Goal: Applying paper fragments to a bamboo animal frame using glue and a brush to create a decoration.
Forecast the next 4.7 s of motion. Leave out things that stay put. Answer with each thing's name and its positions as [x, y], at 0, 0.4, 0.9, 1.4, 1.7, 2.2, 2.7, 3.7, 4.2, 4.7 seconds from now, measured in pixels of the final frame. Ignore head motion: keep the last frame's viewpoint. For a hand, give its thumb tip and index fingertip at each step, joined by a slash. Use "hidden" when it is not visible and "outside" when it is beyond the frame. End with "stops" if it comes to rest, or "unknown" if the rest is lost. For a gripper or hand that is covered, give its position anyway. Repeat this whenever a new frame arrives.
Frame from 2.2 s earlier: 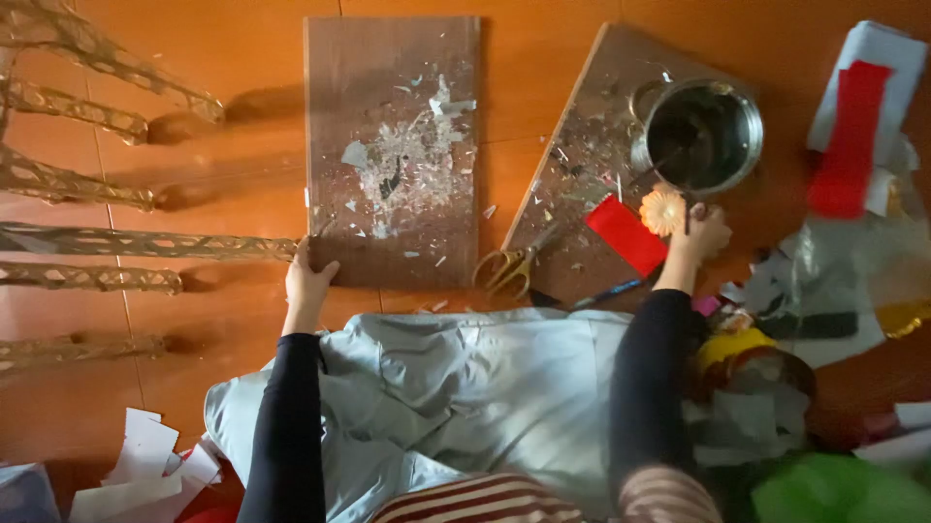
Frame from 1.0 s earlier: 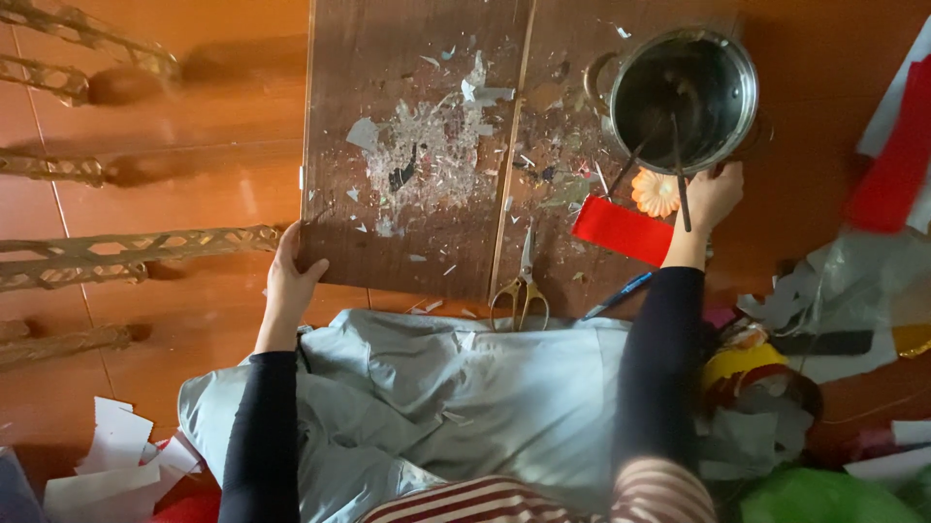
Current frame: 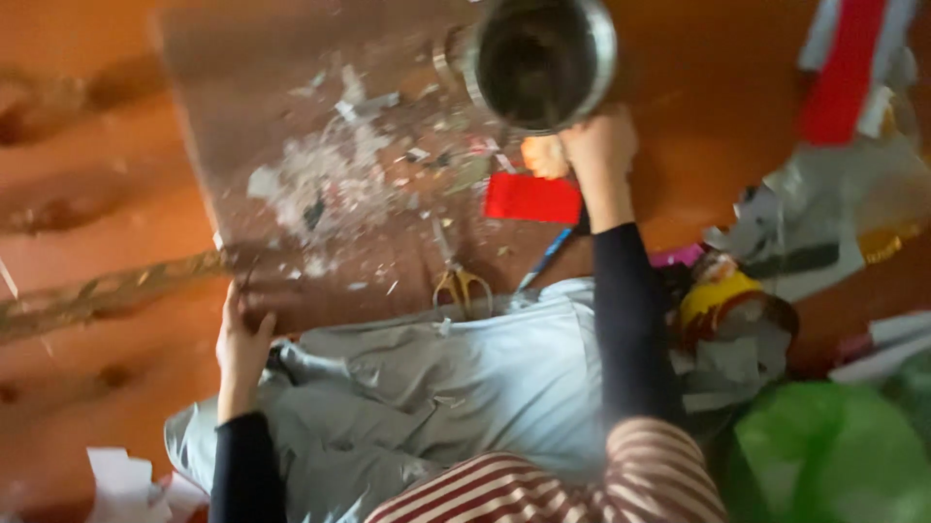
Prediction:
brown wooden board: [495, 145] [466, 118] stops
long red paper strip: [844, 73] [844, 73] [844, 73] [726, 121] [692, 152] [614, 182] [589, 166] stops
stack of folded gray paper: [858, 44] [858, 44] [858, 44] [703, 82] [682, 80] [682, 80] [676, 86] [298, 348] [331, 345] [335, 312]
left hand: [272, 316]/[232, 282] [361, 278]/[331, 239] [397, 258]/[367, 220] [404, 246]/[373, 210] [406, 244]/[373, 207] [408, 243]/[376, 207] [405, 247]/[375, 211] [329, 318]/[348, 300] [283, 325]/[310, 300] [292, 330]/[316, 300]
right hand: [570, 117]/[584, 121] [638, 70]/[641, 77] [749, 83]/[772, 59] [652, 166]/[665, 155] [636, 163]/[684, 142] [605, 177]/[624, 163] [661, 139]/[709, 132] [372, 407]/[365, 401] [384, 332]/[383, 286] [390, 319]/[392, 288]

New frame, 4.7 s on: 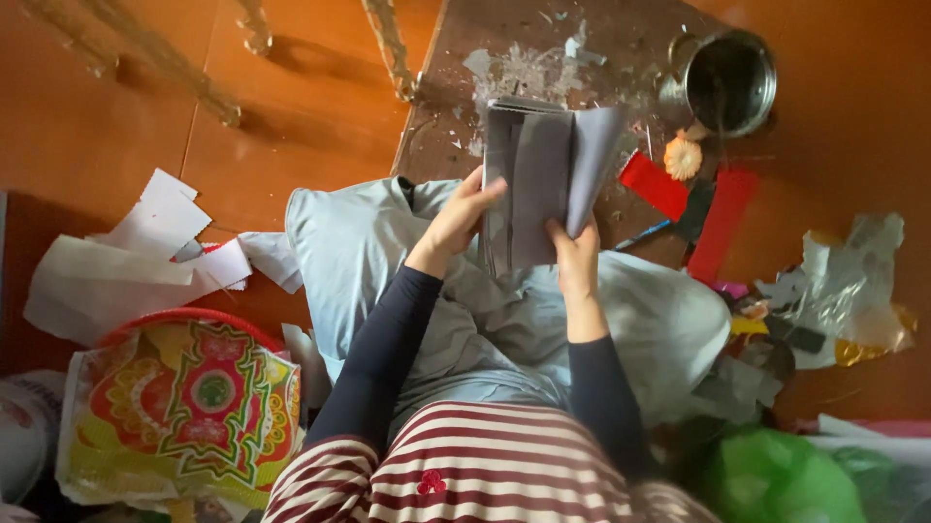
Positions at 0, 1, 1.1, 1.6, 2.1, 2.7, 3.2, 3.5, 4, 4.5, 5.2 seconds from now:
stack of folded gray paper: [541, 182] [550, 168] [554, 170] [541, 169] [540, 168] [543, 173] [560, 170] [533, 149] [533, 146] [553, 158] [560, 158]
notched gray patterned sheet: hidden [485, 154] [480, 158] [466, 155] [491, 156] [760, 263] [753, 254] stops
left hand: [488, 171]/[512, 163] [448, 144]/[443, 140] [423, 130]/[417, 127] [408, 121]/[401, 118] [408, 133]/[403, 117] [410, 132]/[405, 122] [456, 136]/[460, 120] [430, 127]/[415, 125] [453, 168]/[413, 139] [438, 139]/[445, 133] [481, 167]/[477, 122]
right hand: [550, 220]/[564, 199] [638, 211]/[638, 199] [651, 210]/[652, 198] [545, 187]/[550, 177] [554, 159]/[557, 153] [814, 280]/[836, 274] [478, 244]/[494, 188] [583, 172]/[571, 166] [603, 184]/[598, 169] [496, 179]/[502, 144] [493, 160]/[485, 170]

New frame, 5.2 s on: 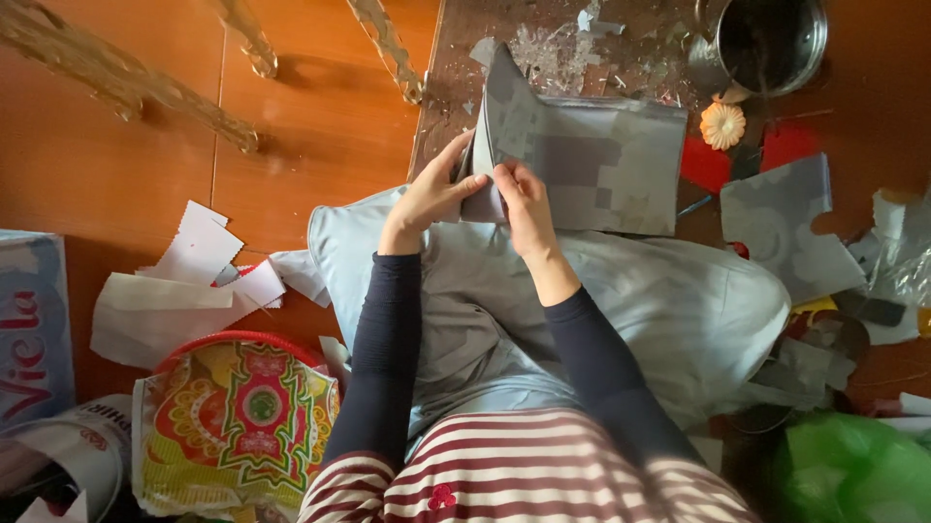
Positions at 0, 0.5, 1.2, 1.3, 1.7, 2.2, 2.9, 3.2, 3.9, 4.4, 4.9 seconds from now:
stack of folded gray paper: [567, 160] [564, 161] [577, 163] [582, 162] [582, 156] [587, 166] [594, 163] [594, 160] [582, 166] [412, 133] [206, 220]
gray checker-print paper sheet: hidden hidden hidden hidden hidden hidden hidden hidden [561, 150] [547, 183] [517, 221]
left hand: [486, 177]/[479, 131] [486, 181]/[490, 140] [475, 159]/[498, 168] [478, 157]/[503, 162] [511, 170]/[535, 160] [504, 163]/[523, 178] [506, 177]/[524, 180] [512, 175]/[528, 177] [520, 187]/[527, 165] [321, 196]/[308, 166] [36, 264]/[13, 233]
right hand: [499, 168]/[492, 177] [497, 175]/[490, 178] [519, 169]/[532, 153] [526, 168]/[543, 150] [525, 168]/[537, 162] [522, 178]/[538, 168] [524, 175]/[542, 166] [529, 172]/[545, 169] [534, 177]/[532, 180] [593, 207]/[591, 177] [600, 258]/[601, 237]

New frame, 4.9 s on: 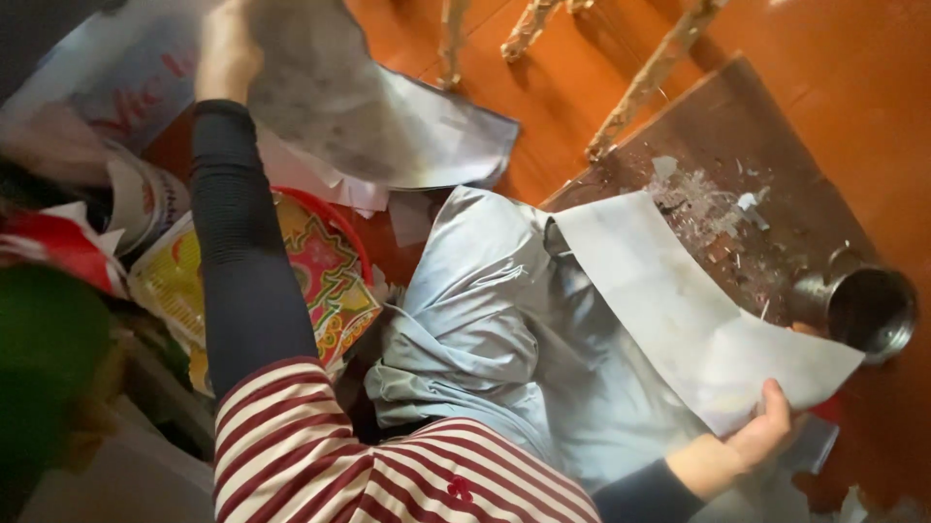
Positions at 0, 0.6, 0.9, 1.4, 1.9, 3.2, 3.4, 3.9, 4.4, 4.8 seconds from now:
gold-handled scissors: hidden hidden [730, 353] [730, 353] [730, 353] [711, 342] [705, 343] [681, 383] [676, 357] [674, 339]
stack of folded gray paper: [364, 102] [401, 96] stops
gray checker-print paper sheet: [691, 320] [895, 371] [890, 370] [667, 224] [686, 243] [673, 231] [670, 231] [682, 237] [675, 242] [671, 243]
left hand: [239, 33]/outside [658, 359]/[702, 300] [659, 240]/[676, 232] [691, 160]/[706, 154] [632, 253]/[636, 238] [639, 282]/[636, 283] [637, 270]/[622, 267] [649, 270]/[644, 278] [644, 274]/[637, 283] [641, 275]/[634, 285]
right hand: [755, 402]/[769, 387] outside outside [792, 304]/[781, 288] [826, 323]/[820, 309] [672, 339]/[700, 344] [669, 343]/[714, 335] [654, 365]/[637, 358] [660, 337]/[632, 329] [655, 319]/[630, 321]

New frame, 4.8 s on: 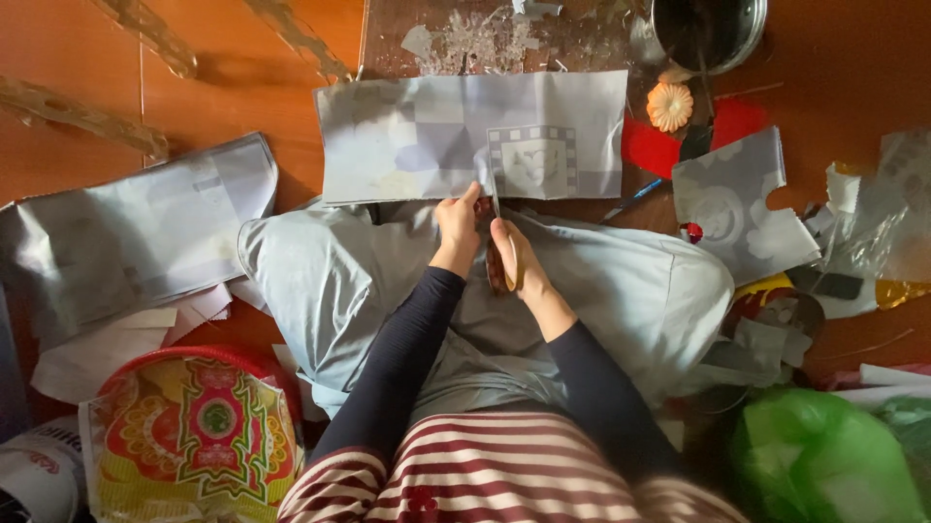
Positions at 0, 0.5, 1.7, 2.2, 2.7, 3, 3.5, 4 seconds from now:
gold-handled scissors: [500, 235] [499, 214] [509, 151] [611, 152] [665, 165] [683, 159] [768, 138] [767, 117]
gray checker-print paper sheet: [473, 138] [472, 145] [436, 146] [500, 137] [554, 150] [548, 154] [542, 123] [530, 129]
left hand: [474, 184]/[477, 196] [474, 189]/[478, 198] [484, 194]/[485, 198] [530, 222]/[537, 226] [523, 118]/[531, 75] [515, 119]/[525, 74] [499, 118]/[494, 94] [490, 161]/[481, 145]
right hand: [494, 220]/[488, 234] [501, 191]/[474, 209] [491, 130]/[479, 151] [585, 159]/[582, 150] [620, 187]/[635, 153] [632, 185]/[640, 152] [692, 155]/[731, 137] [728, 119]/[746, 104]

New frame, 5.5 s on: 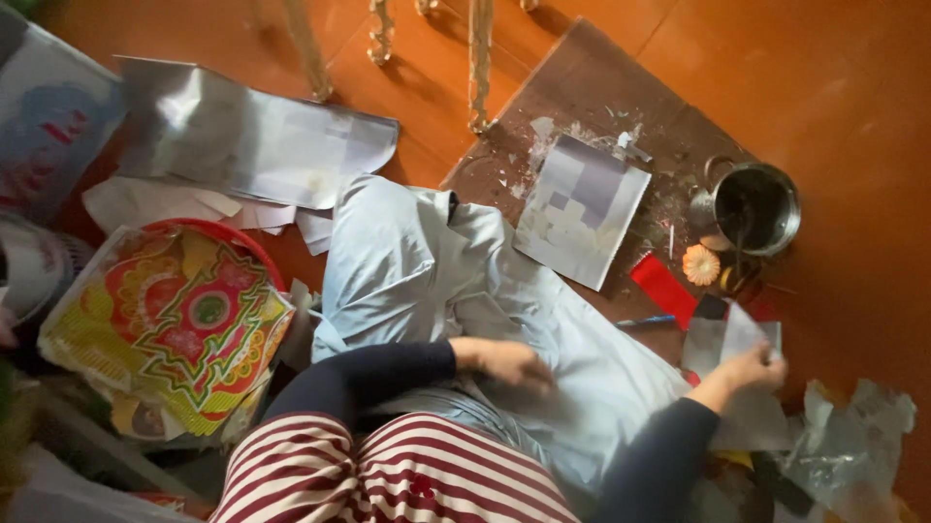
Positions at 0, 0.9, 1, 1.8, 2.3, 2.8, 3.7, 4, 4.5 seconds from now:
notched gray patterned sheet: [746, 337] [624, 235] [623, 230] [620, 235] [612, 229] stops
thin stick glue brush: hidden hidden [827, 275] [769, 288] [656, 266] [627, 310] [706, 243] [603, 233] [570, 240]
left hand: [542, 396]/[561, 382] [568, 226]/[580, 223] [567, 225]/[575, 224] [575, 220]/[580, 223] [567, 215]/[565, 214] [565, 220]/[566, 221] [564, 220]/[570, 222] [562, 219]/[569, 221] [558, 211]/[568, 218]
right hand: [759, 332]/[752, 343] [790, 254]/[829, 251] [812, 277]/[859, 285] [751, 330]/[740, 313] [653, 331]/[662, 294] [621, 366]/[636, 344] [696, 286]/[705, 270] [606, 285]/[612, 267] [576, 293]/[581, 268]

